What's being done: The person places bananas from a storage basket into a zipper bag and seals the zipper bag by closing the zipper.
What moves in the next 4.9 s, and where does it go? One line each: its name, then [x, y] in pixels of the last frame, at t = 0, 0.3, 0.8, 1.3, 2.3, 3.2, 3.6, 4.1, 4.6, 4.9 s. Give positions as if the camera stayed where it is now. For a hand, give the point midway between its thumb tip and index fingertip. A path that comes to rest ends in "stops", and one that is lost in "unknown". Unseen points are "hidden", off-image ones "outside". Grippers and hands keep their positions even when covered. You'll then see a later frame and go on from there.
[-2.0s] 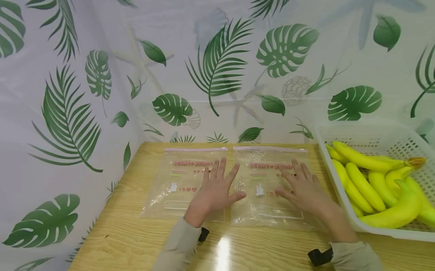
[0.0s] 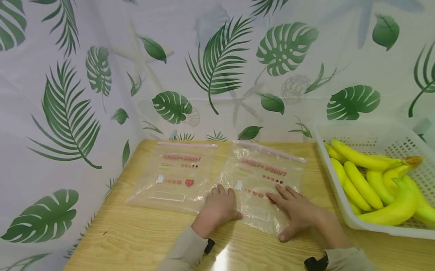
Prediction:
clear zipper bag with pink print: [177, 176] [177, 176] [170, 173] [166, 175] stops
clear zipper bag with pink print: [258, 185] [260, 186] [262, 186] [259, 191] [252, 186] [251, 182] [249, 182] [247, 182] [243, 180] [242, 180]
left hand: [241, 197] [241, 197] [228, 189] [235, 198] [226, 194] [235, 184] [280, 171] [297, 181] [282, 174] [279, 172]
right hand: [274, 207] [275, 203] [272, 203] [275, 198] [275, 203] [283, 179] [305, 167] [308, 167] [294, 170] [284, 176]

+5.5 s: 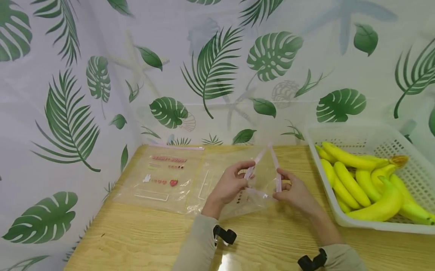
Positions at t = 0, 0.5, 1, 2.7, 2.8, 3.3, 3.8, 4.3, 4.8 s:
yellow banana with green tips: [385, 206] [385, 206] [385, 206] [374, 201] [373, 199] [390, 172] [350, 161] [298, 169] [281, 178]
right hand: [277, 177] [282, 173] [278, 171] [365, 186] [367, 183] [387, 161] [345, 152] [296, 160] [287, 163]

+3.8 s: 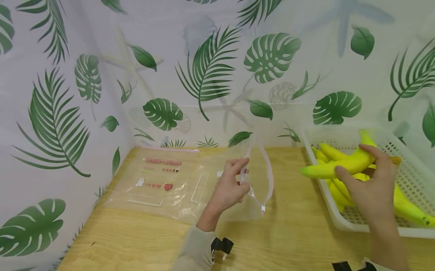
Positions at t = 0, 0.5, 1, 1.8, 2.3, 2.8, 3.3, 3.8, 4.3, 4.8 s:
clear zipper bag with pink print: [230, 183] [231, 185] [232, 184] [232, 185] [233, 185] [233, 177] [222, 152] [229, 167] [235, 184] [236, 184]
yellow banana with green tips: [349, 164] [296, 173] [279, 182] [266, 182] [255, 182] [234, 189] [199, 182] [198, 202] [202, 201] [204, 199]
left hand: [252, 167] [251, 168] [253, 168] [255, 169] [254, 168] [240, 160] [219, 130] [227, 146] [249, 168] [249, 170]
right hand: [343, 155] [294, 163] [285, 166] [274, 170] [274, 173] [268, 165] [257, 134] [263, 149] [276, 174] [278, 176]

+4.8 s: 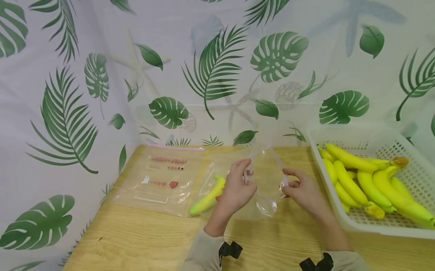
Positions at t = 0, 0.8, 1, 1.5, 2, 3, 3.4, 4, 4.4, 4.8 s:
yellow banana with green tips: [210, 197] [206, 200] stops
yellow banana: [353, 161] [353, 161] [353, 161] [353, 161] [353, 161] [348, 155] [346, 153] [356, 127] [297, 159] [292, 157]
right hand: [284, 175] [284, 175] [284, 174] [284, 171] [312, 164] unknown

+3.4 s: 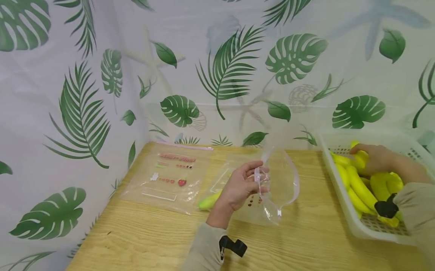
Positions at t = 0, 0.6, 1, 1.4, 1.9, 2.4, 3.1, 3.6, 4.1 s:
yellow banana: [360, 158] [375, 132] [312, 162] [307, 160] [300, 160] [263, 197] [260, 196] stops
right hand: [353, 158] [357, 135] [310, 159] [304, 159] [301, 161] [293, 163] [295, 168] [324, 162] [360, 171]

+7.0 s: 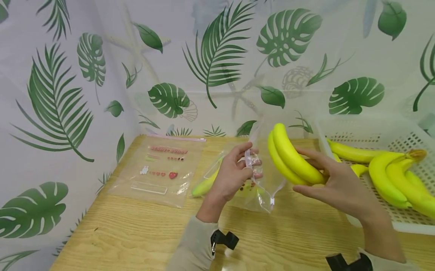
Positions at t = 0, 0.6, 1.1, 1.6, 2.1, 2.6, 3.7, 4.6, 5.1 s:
bunch of two yellow bananas: [289, 160] [286, 160] [284, 160] [282, 163] [279, 166] [279, 167] [276, 171] [276, 159] [272, 163]
right hand: [295, 166] [292, 167] [289, 167] [287, 171] [285, 173] [284, 173] [284, 173] [297, 157] [287, 155]

